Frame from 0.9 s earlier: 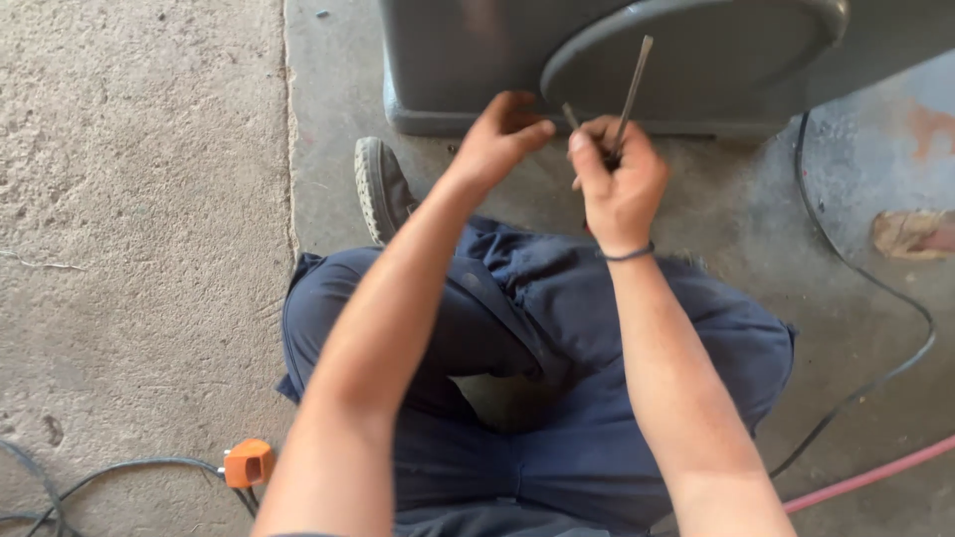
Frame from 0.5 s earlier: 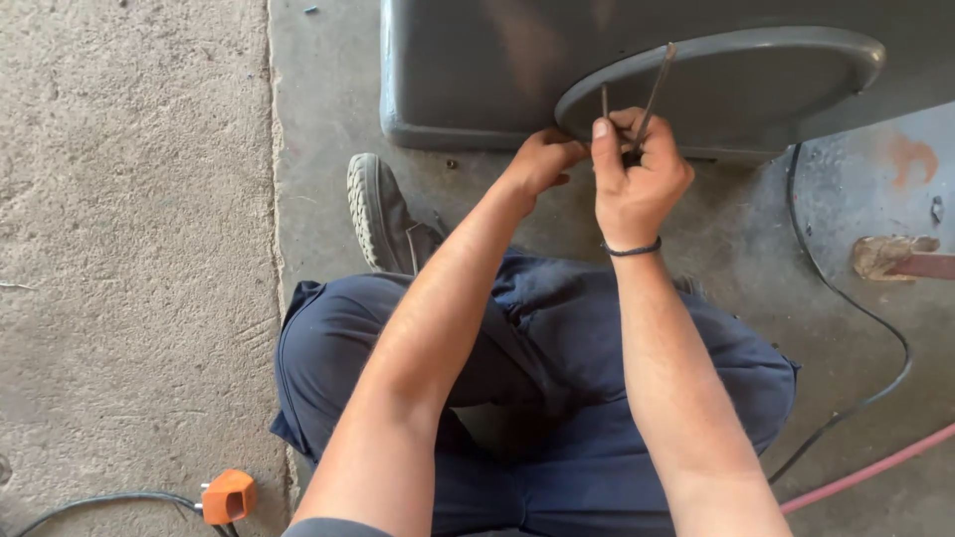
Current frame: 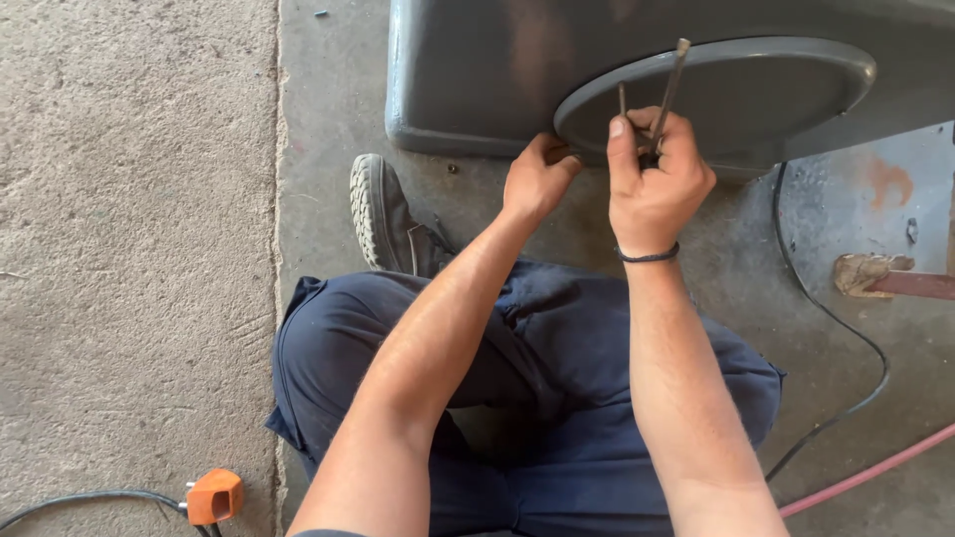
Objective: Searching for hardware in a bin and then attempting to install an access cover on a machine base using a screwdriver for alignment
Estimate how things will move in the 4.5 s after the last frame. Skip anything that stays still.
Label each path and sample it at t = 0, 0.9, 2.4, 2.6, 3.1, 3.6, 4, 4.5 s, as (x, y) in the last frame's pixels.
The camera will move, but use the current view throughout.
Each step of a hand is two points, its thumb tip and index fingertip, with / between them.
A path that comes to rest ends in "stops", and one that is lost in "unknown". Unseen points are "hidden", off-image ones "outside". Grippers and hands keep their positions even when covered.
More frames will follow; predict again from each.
red-handled flathead screwdriver: (655, 142) (654, 115) (640, 116) (643, 115) (649, 110) (631, 110) (621, 106) (637, 97)
right hand: (625, 114)/(633, 119) (629, 105)/(622, 113) (623, 95)/(622, 119) (625, 91)/(612, 117) (625, 92)/(625, 110) (622, 92)/(636, 122) (616, 101)/(639, 123) (625, 82)/(634, 119)

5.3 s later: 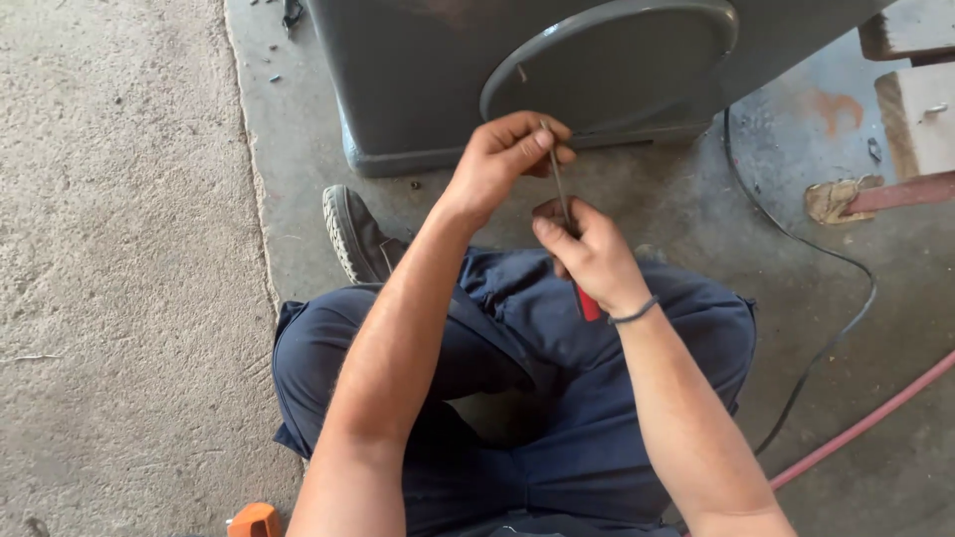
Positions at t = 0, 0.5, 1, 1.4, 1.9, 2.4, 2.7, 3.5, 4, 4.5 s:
red-handled flathead screwdriver: (569, 221) (457, 226) (489, 137) (486, 132) (490, 132) (486, 134) stops
left hand: (549, 132)/(566, 131) (474, 129)/(476, 125) (512, 128)/(509, 151) (507, 126)/(503, 149) (509, 139)/(505, 143) (506, 138)/(507, 156) (502, 138)/(505, 158) (503, 138)/(505, 163) (496, 124)/(509, 146) (495, 119)/(507, 144)
right hand: (538, 221)/(539, 229) (541, 96)/(539, 112) (516, 70)/(537, 100) (524, 83)/(547, 93) (508, 90)/(534, 104) (510, 82)/(535, 101) (512, 76)/(531, 94) (513, 77)/(532, 103) (518, 70)/(525, 98) (519, 59)/(507, 99)

